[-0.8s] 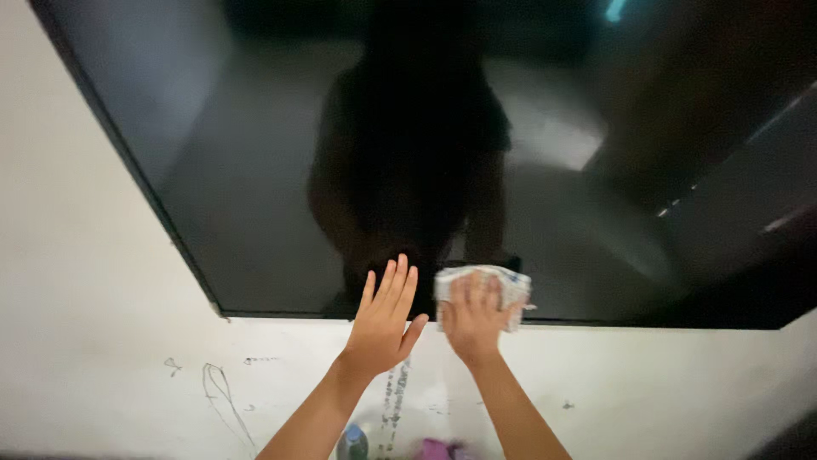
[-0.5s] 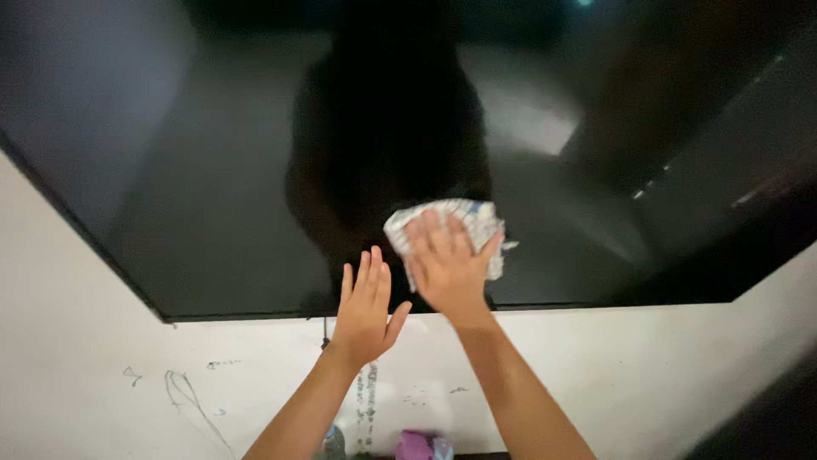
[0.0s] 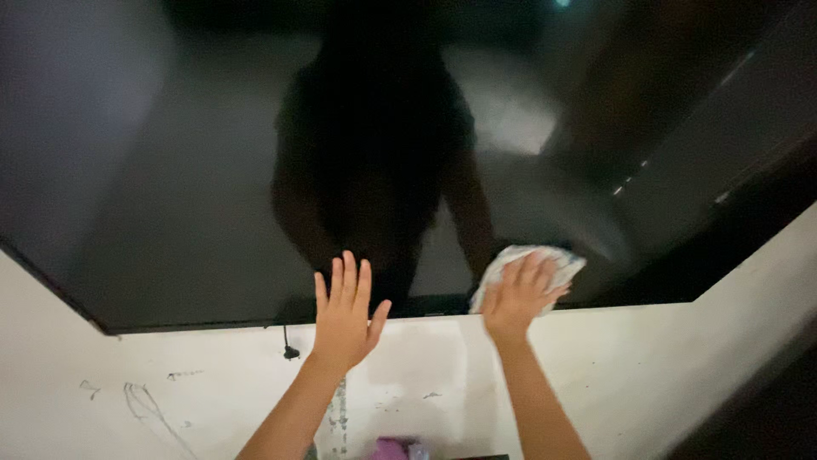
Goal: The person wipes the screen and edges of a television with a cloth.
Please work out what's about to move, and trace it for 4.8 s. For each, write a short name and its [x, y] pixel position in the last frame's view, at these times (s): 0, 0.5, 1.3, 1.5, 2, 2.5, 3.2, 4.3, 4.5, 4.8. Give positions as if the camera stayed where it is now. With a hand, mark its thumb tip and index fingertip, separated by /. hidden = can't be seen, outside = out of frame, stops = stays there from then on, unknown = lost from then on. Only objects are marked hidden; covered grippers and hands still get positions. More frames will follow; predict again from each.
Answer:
white checkered cloth: [526, 276] [469, 252] [495, 296] [512, 263] [598, 280] [534, 247] [515, 271] [619, 223] [624, 252] [548, 293]
left hand: [387, 304]/[364, 263] [386, 296]/[361, 261] [372, 302]/[347, 270] [370, 300]/[345, 268] [400, 314]/[376, 278] [424, 321]/[411, 281] [400, 307]/[374, 274] [389, 306]/[357, 275] stops
right hand: [490, 282]/[514, 254] [434, 261]/[440, 232] [462, 304]/[471, 279] [476, 269]/[489, 240] [575, 277]/[611, 259] [495, 255]/[519, 225] [477, 278]/[490, 251] [573, 229]/[604, 198] [591, 254]/[634, 231] [513, 294]/[533, 274]

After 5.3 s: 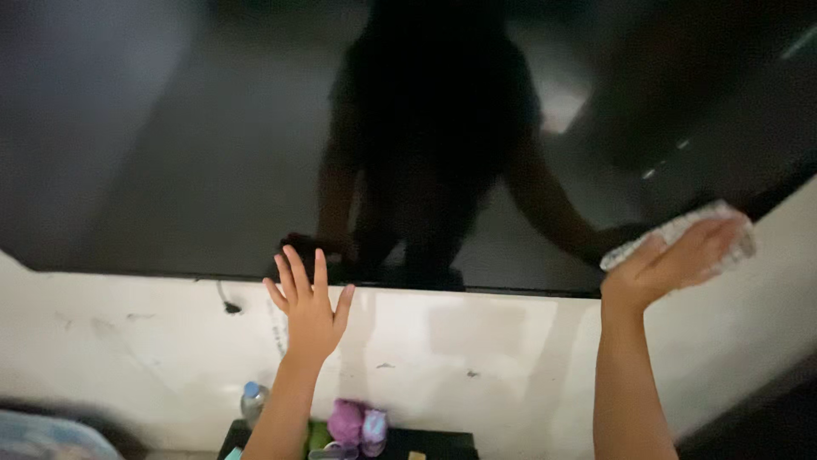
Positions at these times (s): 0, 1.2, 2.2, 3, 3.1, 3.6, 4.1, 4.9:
white checkered cloth: [680, 240] [477, 268] [487, 289] [359, 297] [346, 295] [357, 277] [376, 185] [350, 422]
left hand: [351, 287]/[319, 252] [342, 307]/[313, 272] [297, 322]/[263, 286] [263, 310]/[225, 269] [272, 316]/[239, 273] [287, 341]/[273, 284] [302, 345]/[284, 286] [309, 424]/[306, 375]
right hand: [581, 193]/[623, 164] [429, 280]/[448, 260] [453, 294]/[479, 275] [323, 306]/[326, 285] [311, 309]/[311, 289] [317, 289]/[317, 264] [318, 204]/[341, 156] [370, 421]/[379, 373]

